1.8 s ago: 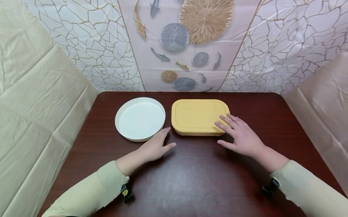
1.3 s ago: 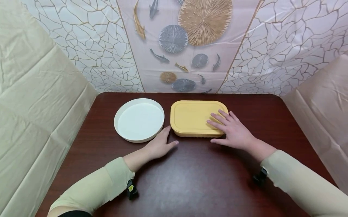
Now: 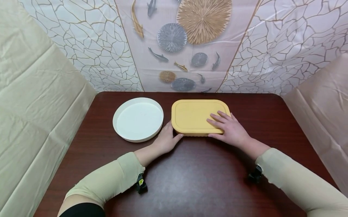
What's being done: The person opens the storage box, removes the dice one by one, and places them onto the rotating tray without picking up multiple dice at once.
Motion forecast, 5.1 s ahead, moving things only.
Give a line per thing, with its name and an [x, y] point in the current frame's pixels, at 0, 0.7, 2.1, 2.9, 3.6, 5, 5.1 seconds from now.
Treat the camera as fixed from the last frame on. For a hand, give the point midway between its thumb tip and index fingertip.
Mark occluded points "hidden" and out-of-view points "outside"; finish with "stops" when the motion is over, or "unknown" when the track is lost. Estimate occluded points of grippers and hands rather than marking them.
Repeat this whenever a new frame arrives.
yellow box lid: [201, 116] [201, 115] [201, 115] [203, 113] [209, 95] [247, 101] [247, 102]
right hand: [211, 127] [212, 127] [214, 129] [222, 121] [237, 106] [272, 109] [272, 111]

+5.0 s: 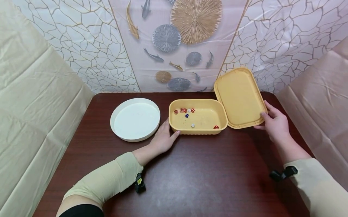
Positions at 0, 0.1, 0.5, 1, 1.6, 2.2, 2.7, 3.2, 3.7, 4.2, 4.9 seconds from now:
yellow box lid: [240, 98] [241, 100] [244, 105] [246, 112] [247, 122] stops
right hand: [265, 106] [265, 108] [267, 112] [268, 118] [270, 129] [278, 131] [278, 132] [275, 129] [276, 128] [277, 123] [246, 113]

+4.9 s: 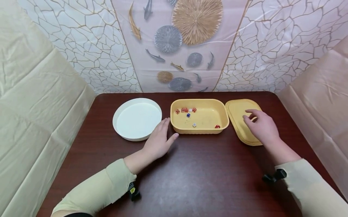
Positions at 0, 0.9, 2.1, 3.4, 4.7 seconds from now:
white die: [194, 125] [194, 125] [194, 125] [194, 120] [196, 112]
right hand: [247, 113] [206, 121] [197, 125] [197, 119] [199, 111]

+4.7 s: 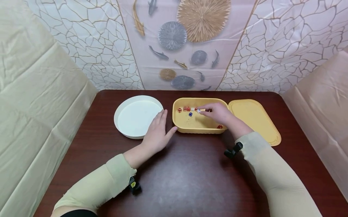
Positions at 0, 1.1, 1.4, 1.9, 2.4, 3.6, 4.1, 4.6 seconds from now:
white die: [198, 111] [173, 106] [164, 108] [154, 109] [146, 112] [143, 121] stops
right hand: [202, 110] [176, 106] [168, 108] [158, 109] [149, 112] [147, 112] [166, 102] [190, 106]

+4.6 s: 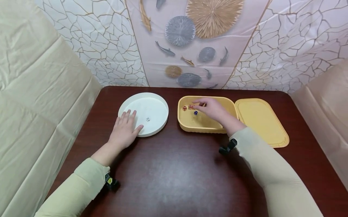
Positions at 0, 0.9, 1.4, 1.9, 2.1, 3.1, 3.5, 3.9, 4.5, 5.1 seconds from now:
red die: [225, 127] [225, 127] [222, 124] [218, 121] [216, 119] [198, 113] [193, 109] [185, 103] [170, 100] [151, 104]
right hand: [196, 105] [225, 122] [228, 122] [227, 122] [222, 124] [200, 115] [195, 109] [187, 105] [172, 102] [154, 106]

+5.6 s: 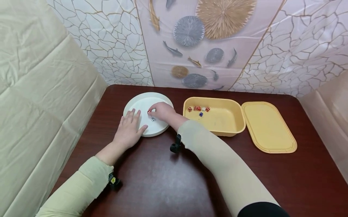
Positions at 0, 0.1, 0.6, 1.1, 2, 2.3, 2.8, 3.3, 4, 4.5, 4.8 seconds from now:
right hand: [152, 113] [152, 114] [150, 111] [155, 102] [186, 102] [197, 106] [206, 110] [204, 113] [204, 115] [204, 113] [204, 110]

